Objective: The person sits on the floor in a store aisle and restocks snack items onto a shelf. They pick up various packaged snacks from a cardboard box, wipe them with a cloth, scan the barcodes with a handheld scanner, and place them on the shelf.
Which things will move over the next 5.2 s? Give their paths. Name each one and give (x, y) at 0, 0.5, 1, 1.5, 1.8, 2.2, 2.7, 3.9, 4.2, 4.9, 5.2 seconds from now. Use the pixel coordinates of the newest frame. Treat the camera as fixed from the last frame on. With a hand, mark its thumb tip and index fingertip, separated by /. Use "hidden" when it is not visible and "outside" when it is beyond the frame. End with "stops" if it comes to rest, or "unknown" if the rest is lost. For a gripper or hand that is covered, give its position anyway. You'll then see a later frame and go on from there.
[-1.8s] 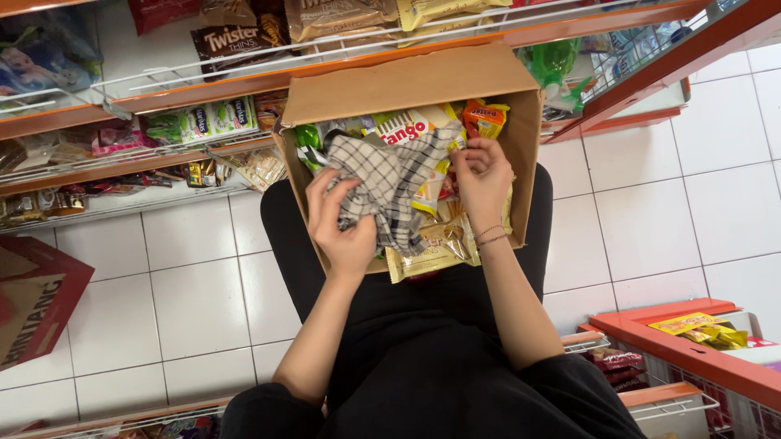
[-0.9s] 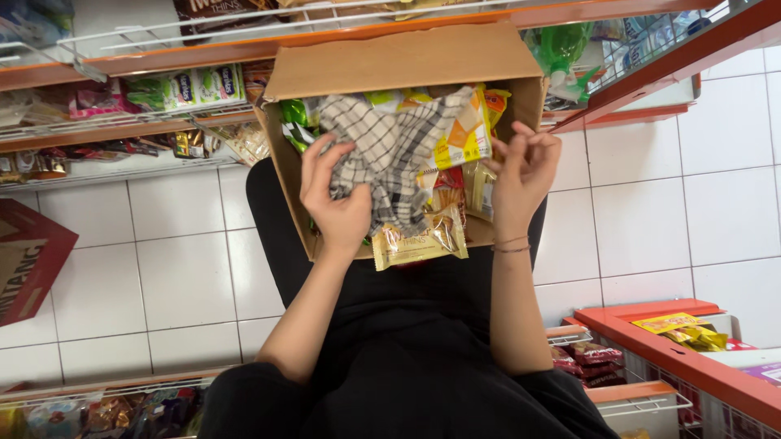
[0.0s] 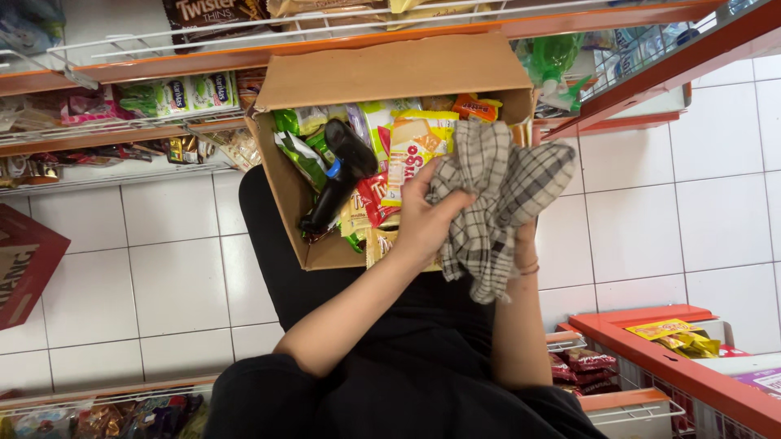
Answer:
checkered cloth: (491, 198) (500, 149) (501, 139) (452, 129) stops
olive green cloth: hidden hidden (407, 108) (407, 108) (407, 108) (407, 108) (408, 117) (441, 182) (439, 208) (366, 244) (421, 253)
yellow Tango cheese wafer pack: (524, 170) (570, 187) (550, 193) (534, 189) (515, 205) (486, 213) (496, 213) (465, 227) (478, 168) (445, 193) (470, 176)
cream Twister Thins pack: (384, 248) (384, 248) (384, 248) (404, 262) (351, 221) (322, 202) (312, 230) stops
left hand: (470, 198)/(470, 166) (456, 179)/(451, 146) (467, 206)/(478, 159) (402, 269)/(413, 244) (372, 228)/(356, 195) (347, 211)/(342, 187) (411, 152)/(405, 139) (468, 208)/(465, 151) (448, 256)/(470, 213) (420, 245)/(400, 195) (421, 282)/(443, 253)
right hand: (520, 210)/(498, 168) (600, 219)/(607, 163) (637, 208)/(595, 145) (623, 198)/(573, 139) (608, 204)/(535, 154) (564, 204)/(492, 168) (565, 200)/(507, 162) (510, 224)/(456, 162) (543, 192)/(446, 139) (484, 168)/(470, 135) (537, 180)/(464, 136)

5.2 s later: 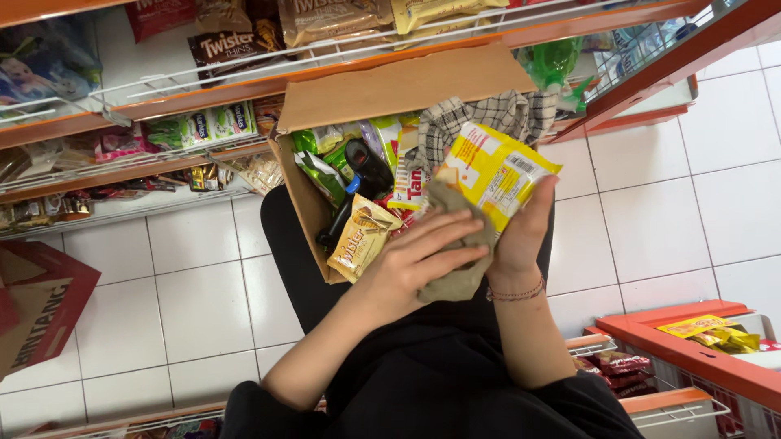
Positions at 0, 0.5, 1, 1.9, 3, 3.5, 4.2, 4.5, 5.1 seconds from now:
checkered cloth: (482, 119) (482, 119) (482, 119) (493, 132) (449, 129) (413, 136) (434, 162) stops
olive green cloth: (456, 250) (438, 188) (432, 247) (379, 140) (379, 140) (384, 141) (391, 143) (376, 143) (491, 216)
yellow Tango cheese wafer pack: (494, 177) (473, 228) (501, 198) (582, 201) (564, 202) (526, 218) (604, 209) (516, 185) (525, 163)
left hand: (454, 280)/(474, 250) (465, 211)/(456, 155) (443, 268)/(456, 248) (472, 183)/(463, 124) (447, 204)/(450, 199) (364, 192)/(375, 162) (410, 184)/(416, 154) (361, 148)/(358, 129) (503, 288)/(523, 228)
right hand: (559, 175)/(484, 140) (506, 214)/(450, 177) (577, 194)/(509, 149) (666, 203)/(609, 151) (644, 195)/(575, 154) (601, 198)/(553, 171) (679, 221)/(630, 167) (587, 166)/(530, 135) (581, 183)/(508, 144)

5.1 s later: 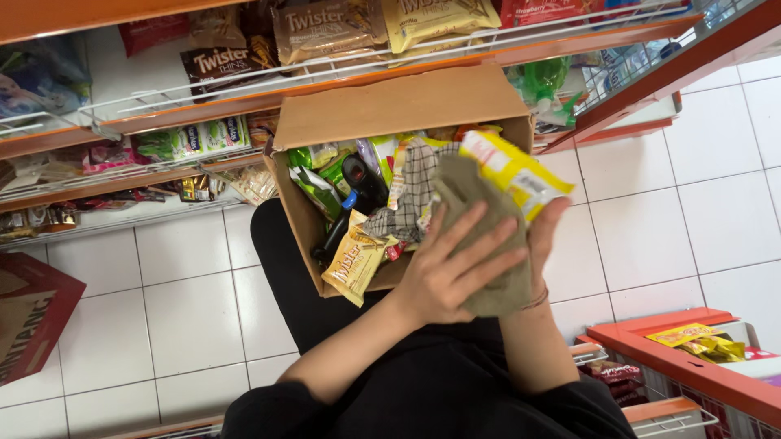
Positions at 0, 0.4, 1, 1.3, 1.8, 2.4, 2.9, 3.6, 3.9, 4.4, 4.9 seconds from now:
checkered cloth: (415, 189) (415, 189) (415, 189) (415, 189) (415, 189) (561, 205) (528, 231) (485, 215) (522, 237) (480, 250) (437, 200)
olive green cloth: (482, 238) (387, 196) (470, 216) (421, 238) (378, 184) stops
yellow Tango cheese wafer pack: (515, 180) (499, 223) (519, 201) (555, 207) (568, 218) (555, 196) (544, 177) (482, 245) (535, 189) (501, 191) (548, 234)
left hand: (496, 307)/(515, 247) (374, 228)/(387, 169) (492, 294)/(501, 225) (442, 274)/(432, 225) (460, 257)/(476, 189) (531, 285)/(527, 224) (492, 273)/(505, 236) (470, 257)/(466, 174) (504, 283)/(516, 218) (493, 302)/(492, 240) (468, 243)/(439, 178)
right hand: (570, 202)/(497, 161) (541, 219)/(509, 170) (549, 234)/(502, 179) (639, 217)/(575, 155) (643, 228)/(587, 174) (551, 235)/(521, 202) (599, 208)/(545, 161) (514, 206)/(518, 198) (553, 228)/(537, 188) (553, 219)/(516, 185) (540, 288)/(539, 206)

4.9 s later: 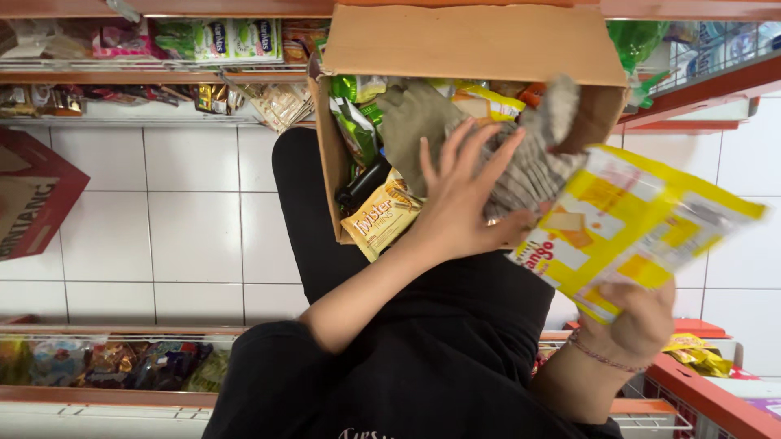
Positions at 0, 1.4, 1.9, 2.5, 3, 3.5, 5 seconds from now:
checkered cloth: (525, 165) (545, 156) stops
black barcode scanner: (362, 185) (402, 180) (469, 221) (482, 238) (448, 131) stops
yellow Tango cheese wafer pack: (628, 232) (531, 147) (598, 171) (609, 200) (619, 189) (657, 158) outside
left hand: (520, 222)/(512, 142) (376, 199)/(408, 197) (462, 284)/(461, 211) (451, 290)/(471, 213) (445, 169)/(430, 114) (547, 211)/(542, 164) (773, 91)/outside
right hand: (605, 289)/(623, 198) (596, 179)/(585, 141) (648, 198)/(622, 159) (654, 186)/(627, 172) (649, 195)/(644, 174) (617, 256)/(603, 193) outside

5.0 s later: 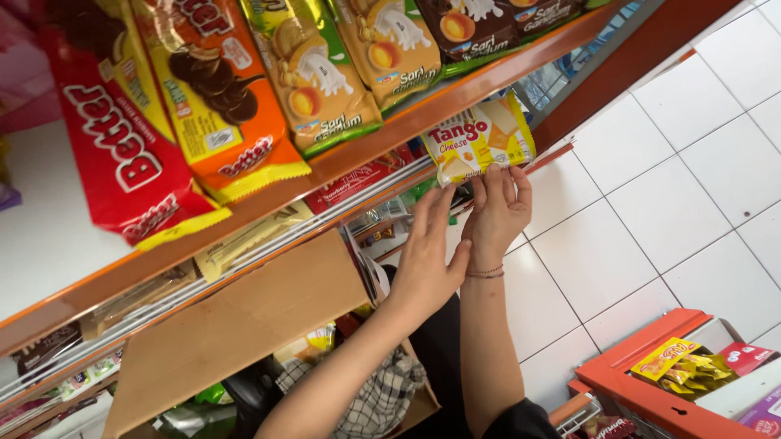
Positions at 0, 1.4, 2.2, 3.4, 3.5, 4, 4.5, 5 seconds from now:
checkered cloth: (372, 390) (372, 390) (372, 390) (258, 400) (259, 396) (300, 395) stops
yellow Tango cheese wafer pack: (478, 139) (463, 127) stops
yellow Tango cheese wafer pack: (311, 345) (311, 345) (311, 345) (314, 376) (330, 380) (413, 412) (450, 277) (480, 154)
left hand: (466, 244)/(448, 185) (464, 238)/(447, 182) (453, 279)/(453, 239) outside/(199, 434) outside outside/(292, 408) (413, 307)/(385, 286) (449, 234)/(434, 182)
right hand: (495, 171)/(509, 166) (468, 131)/(484, 138) (454, 256)/(468, 252) (325, 388)/(347, 333) (343, 384)/(344, 348) (443, 410)/(461, 356) (497, 290)/(507, 260) (492, 184)/(522, 165)

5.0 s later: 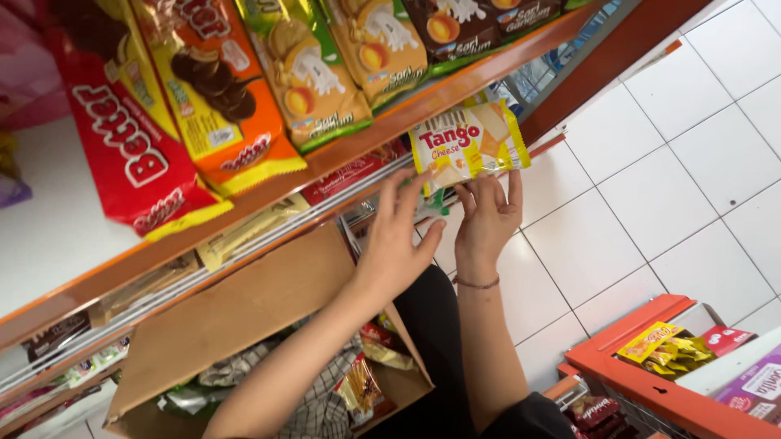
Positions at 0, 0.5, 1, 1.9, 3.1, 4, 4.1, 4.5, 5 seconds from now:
checkered cloth: (299, 390) (299, 390) (299, 390) (299, 390) outside outside stops
yellow Tango cheese wafer pack: (469, 146) (465, 130) (461, 122) (452, 121) hidden hidden hidden hidden hidden
cream Twister Thins pack: outside outside outside outside outside outside outside outside (241, 379)
left hand: (439, 225)/(424, 174) (446, 234)/(436, 181) (440, 227)/(436, 174) (435, 219)/(438, 182) outside outside outside outside (241, 435)/(138, 408)
right hand: (482, 175)/(512, 156) (472, 149)/(482, 146) (447, 144)/(469, 128) (441, 197)/(458, 184) (339, 429)/(340, 395) (328, 417)/(346, 373) (329, 432)/(338, 404) outside (314, 363)/(312, 335)

